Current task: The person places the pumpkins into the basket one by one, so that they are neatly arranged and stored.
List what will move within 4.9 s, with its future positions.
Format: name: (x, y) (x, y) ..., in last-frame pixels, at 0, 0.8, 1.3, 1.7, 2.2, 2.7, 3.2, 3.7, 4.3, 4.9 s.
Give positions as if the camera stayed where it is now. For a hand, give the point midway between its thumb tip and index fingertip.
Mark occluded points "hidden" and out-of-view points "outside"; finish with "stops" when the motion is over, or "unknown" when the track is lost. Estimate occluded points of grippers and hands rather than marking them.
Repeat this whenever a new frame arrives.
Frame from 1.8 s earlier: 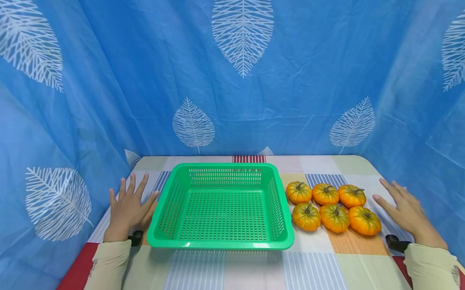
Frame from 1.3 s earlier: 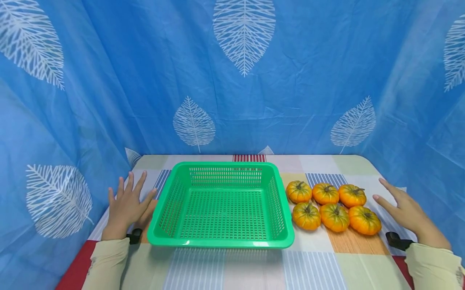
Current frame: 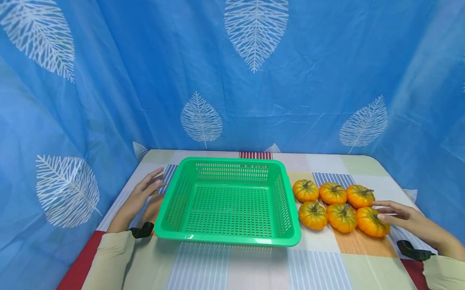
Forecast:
small orange pumpkin: (373, 222) (372, 221) (373, 222) (374, 219) (373, 214) (366, 206) (352, 201) (337, 195) (319, 190) (303, 185)
left hand: (161, 175) (173, 181) (178, 184) stops
right hand: (379, 210) (371, 218) (374, 218) (374, 215) (374, 211) (367, 203) (356, 198) (342, 193) (323, 188) (304, 181)

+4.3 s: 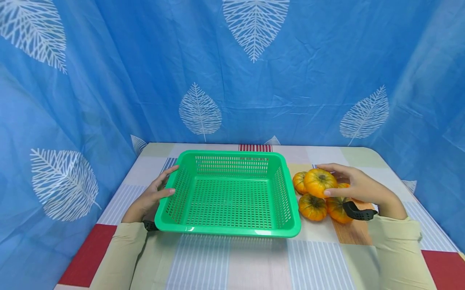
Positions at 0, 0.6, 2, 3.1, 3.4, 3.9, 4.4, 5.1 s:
small orange pumpkin: (320, 183) (303, 177) (262, 167) (232, 170) (225, 170) (217, 171) (210, 175) (206, 178)
right hand: (323, 181) (304, 174) (265, 164) (232, 168) (226, 168) (218, 168) (212, 172) (207, 175)

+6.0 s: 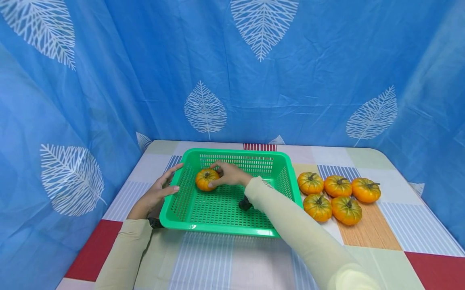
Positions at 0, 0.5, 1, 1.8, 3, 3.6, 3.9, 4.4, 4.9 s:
right hand: (210, 177) (211, 176) (215, 169) (212, 151) (241, 148) (264, 155) (277, 157) (292, 166) (305, 175)

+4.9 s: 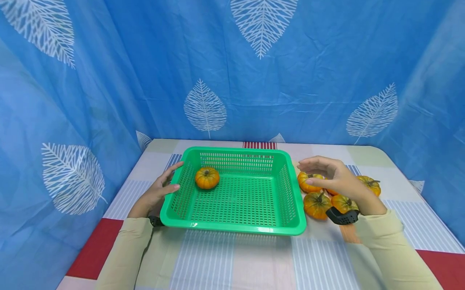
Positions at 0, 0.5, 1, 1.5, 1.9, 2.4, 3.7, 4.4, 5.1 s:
small orange pumpkin: (346, 205) (346, 205) (346, 205) (346, 205) (346, 205) (346, 205) (347, 206) (347, 201) (341, 193)
right hand: (305, 173) (321, 179) (335, 185) (347, 191) (350, 196) (353, 202) (354, 205) (353, 199) (346, 192)

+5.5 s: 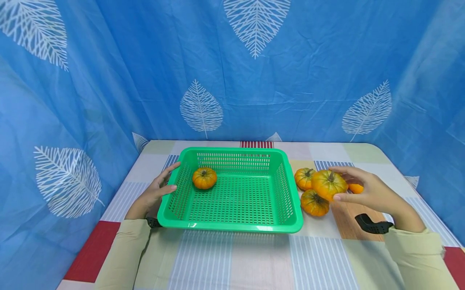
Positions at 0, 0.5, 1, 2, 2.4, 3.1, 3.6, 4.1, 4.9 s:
small orange pumpkin: (329, 185) (317, 180) (304, 176) (277, 174) (269, 170) (259, 167) (249, 164) (241, 164) (233, 171)
right hand: (335, 184) (321, 178) (309, 175) (280, 172) (273, 168) (262, 165) (253, 163) (245, 162) (235, 169)

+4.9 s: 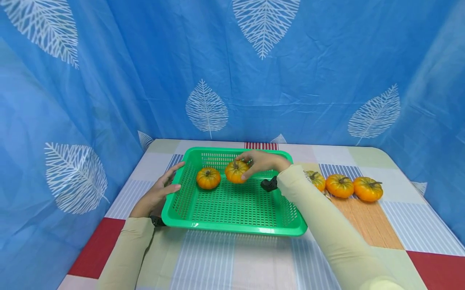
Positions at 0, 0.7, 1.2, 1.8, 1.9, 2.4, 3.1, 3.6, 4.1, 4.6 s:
right hand: (239, 169) (237, 178) (234, 176) (235, 174) (237, 173) (239, 165) (247, 153) (262, 149) (280, 153) (292, 164)

